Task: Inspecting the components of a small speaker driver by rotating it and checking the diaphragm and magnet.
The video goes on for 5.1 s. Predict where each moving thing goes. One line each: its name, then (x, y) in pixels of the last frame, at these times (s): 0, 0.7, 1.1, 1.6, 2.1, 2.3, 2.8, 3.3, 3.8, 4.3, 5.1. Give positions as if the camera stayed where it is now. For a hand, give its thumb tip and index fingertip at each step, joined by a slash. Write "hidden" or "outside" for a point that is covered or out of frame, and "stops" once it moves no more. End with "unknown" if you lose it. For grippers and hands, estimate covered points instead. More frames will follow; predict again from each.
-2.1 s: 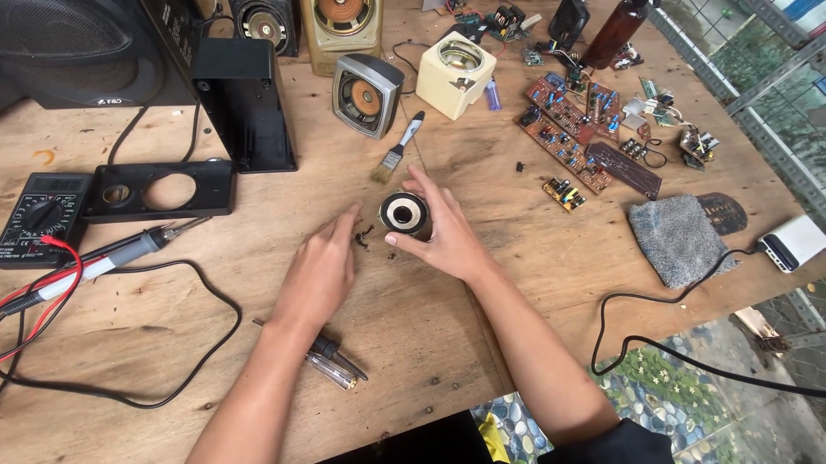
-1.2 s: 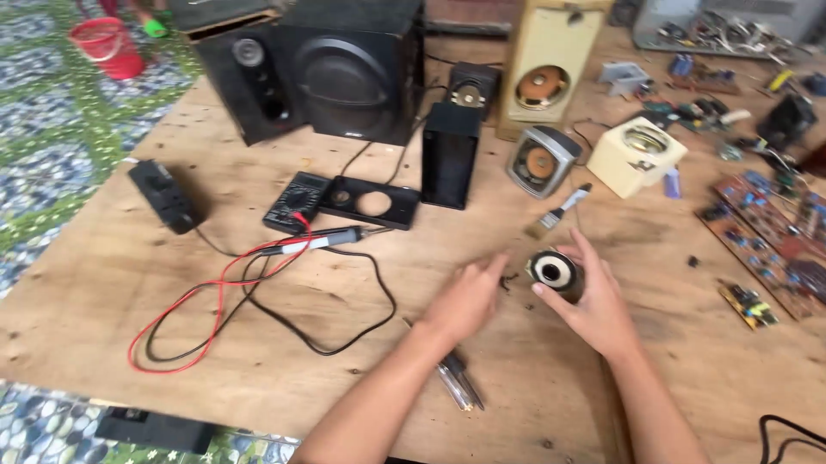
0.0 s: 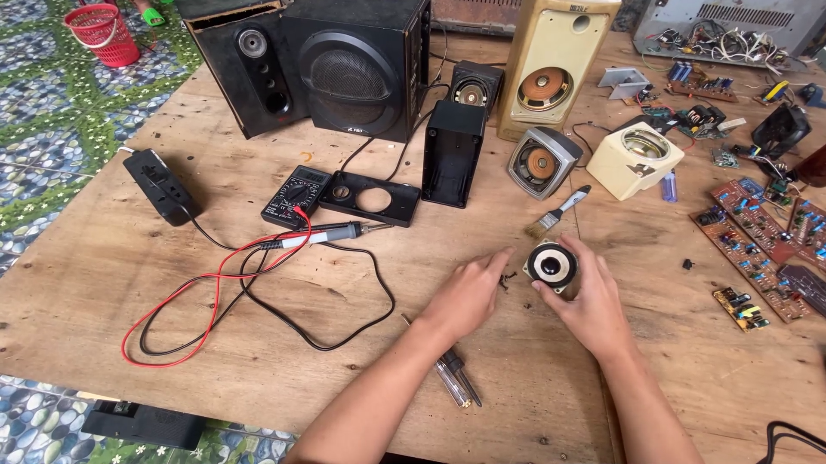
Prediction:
small round speaker driver with white cone: (551, 266) (552, 264) (556, 264) (559, 264) (562, 262) (563, 263) (561, 265) (564, 264) (582, 247) (580, 246) (574, 259)
left hand: (485, 285)/(509, 257) (484, 284)/(507, 256) (485, 285)/(507, 256) (485, 286)/(507, 257) (488, 284)/(509, 256) (491, 279)/(510, 253) (491, 282)/(512, 252) (488, 289)/(508, 263) (514, 272)/(522, 251) (514, 271)/(523, 240) (490, 262)/(505, 223)
right hand: (536, 289)/(562, 236) (537, 285)/(563, 247) (539, 280)/(572, 240) (544, 280)/(580, 243) (546, 273)/(584, 234) (542, 275)/(584, 234) (543, 276)/(588, 234) (546, 275)/(592, 231) (565, 249)/(588, 239) (563, 250)/(579, 245) (556, 274)/(594, 238)

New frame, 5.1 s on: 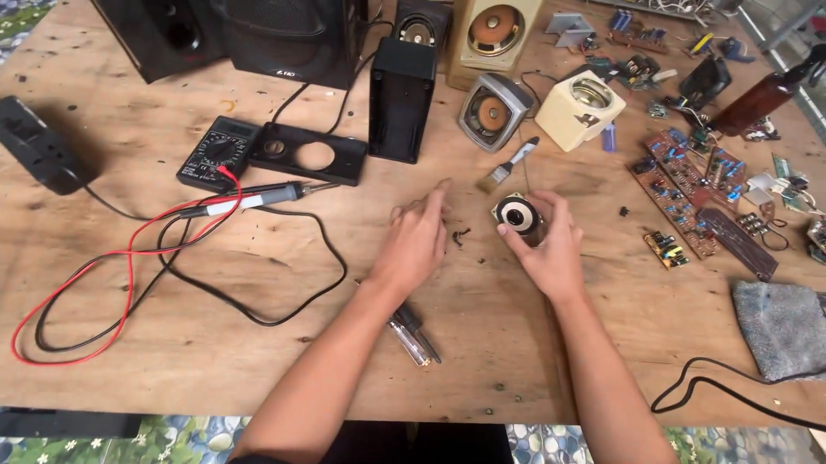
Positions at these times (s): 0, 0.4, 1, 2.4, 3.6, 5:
small round speaker driver with white cone: (518, 215) (509, 218) (505, 223) (508, 219) (489, 230) (488, 231)
left hand: (436, 224)/(449, 181) (462, 258)/(479, 215) (469, 258)/(479, 223) (454, 207)/(431, 257) (477, 237)/(487, 206) (481, 240)/(484, 212)
right hand: (500, 231)/(537, 194) (495, 240)/(525, 190) (501, 221)/(508, 200) (489, 237)/(522, 200) (492, 240)/(499, 212) (493, 237)/(499, 218)

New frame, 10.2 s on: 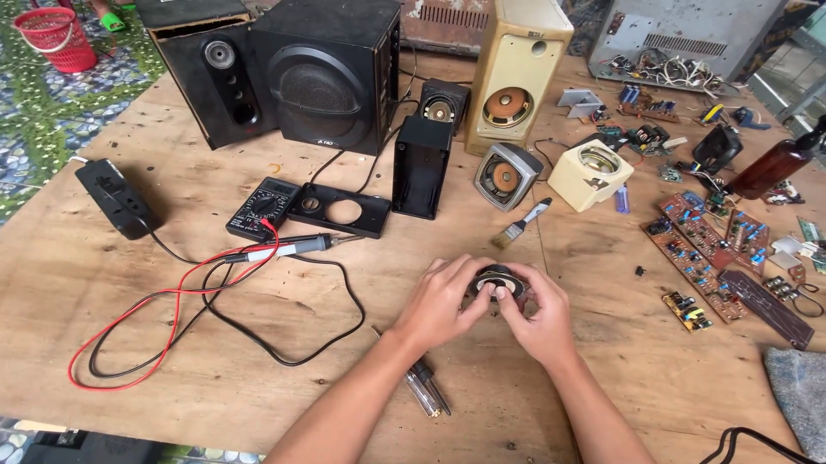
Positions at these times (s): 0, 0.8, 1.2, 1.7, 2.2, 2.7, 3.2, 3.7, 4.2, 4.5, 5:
right hand: (500, 287)/(500, 263) (500, 287)/(499, 272) (502, 285)/(503, 266) (502, 287)/(501, 265) (502, 284)/(503, 264) (504, 286)/(506, 265) (505, 283)/(506, 264) (501, 286)/(504, 267) outside/(772, 230) outside outside

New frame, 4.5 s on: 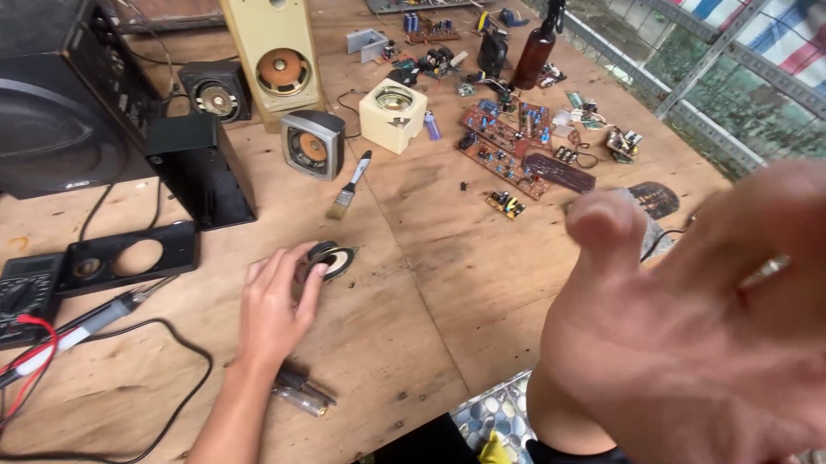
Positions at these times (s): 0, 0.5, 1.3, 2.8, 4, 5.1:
small round speaker driver with white cone: (329, 262) (320, 259) (308, 247) (314, 257) (314, 265) (317, 263)
left hand: (320, 268)/(315, 247) (309, 265)/(304, 246) (301, 254)/(291, 232) (301, 266)/(293, 241) (311, 269)/(303, 244) (306, 268)/(305, 245)
right hand: (796, 432)/(775, 297) outside (635, 251)/(634, 237) (323, 258)/(314, 237) (321, 265)/(310, 243) (324, 264)/(316, 245)

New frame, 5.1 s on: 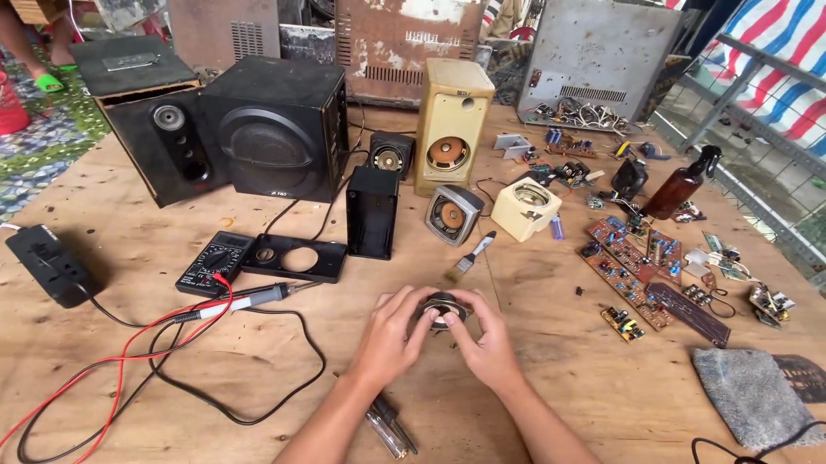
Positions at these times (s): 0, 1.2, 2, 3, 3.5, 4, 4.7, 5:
right hand: (447, 314)/(444, 295) (450, 317)/(451, 301) (456, 320)/(458, 306) (445, 308)/(445, 288) (444, 309)/(443, 289) (444, 313)/(446, 297) (443, 317)/(443, 290) (444, 316)/(448, 298)

